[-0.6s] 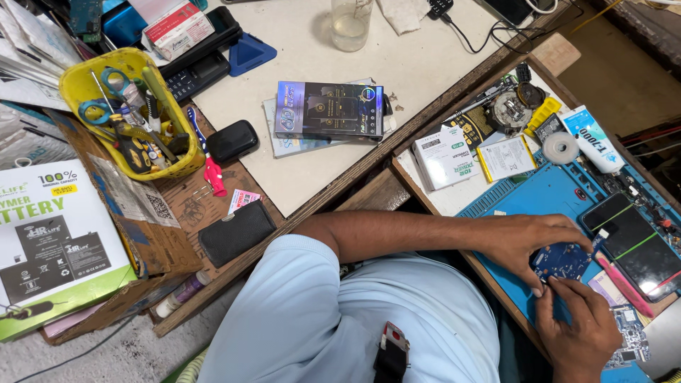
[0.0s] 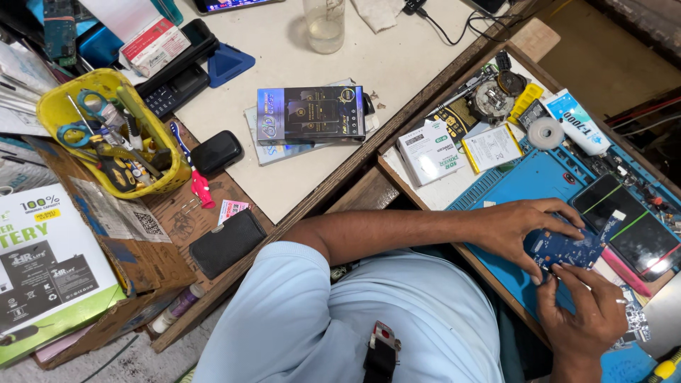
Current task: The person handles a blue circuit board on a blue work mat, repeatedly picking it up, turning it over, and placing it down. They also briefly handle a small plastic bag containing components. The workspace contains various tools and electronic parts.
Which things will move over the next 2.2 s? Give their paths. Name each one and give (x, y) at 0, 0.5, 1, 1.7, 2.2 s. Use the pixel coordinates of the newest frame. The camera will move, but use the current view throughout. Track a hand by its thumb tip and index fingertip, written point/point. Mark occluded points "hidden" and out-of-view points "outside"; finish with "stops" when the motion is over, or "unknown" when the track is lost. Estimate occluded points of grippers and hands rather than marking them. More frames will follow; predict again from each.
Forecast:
blue circuit board: (567, 248) (565, 240) (575, 245) (569, 260) (584, 263)
wooden tray with blue work mat: (553, 202) (553, 202) (553, 202) (609, 250) (611, 256)
left hand: (534, 280)/(583, 238) (530, 273)/(576, 228) (541, 276)/(588, 238) (534, 275)/(579, 248) (540, 282)/(579, 253)
right hand: (555, 277)/(558, 271) (553, 268)/(564, 260) (563, 274)/(577, 268) outside outside

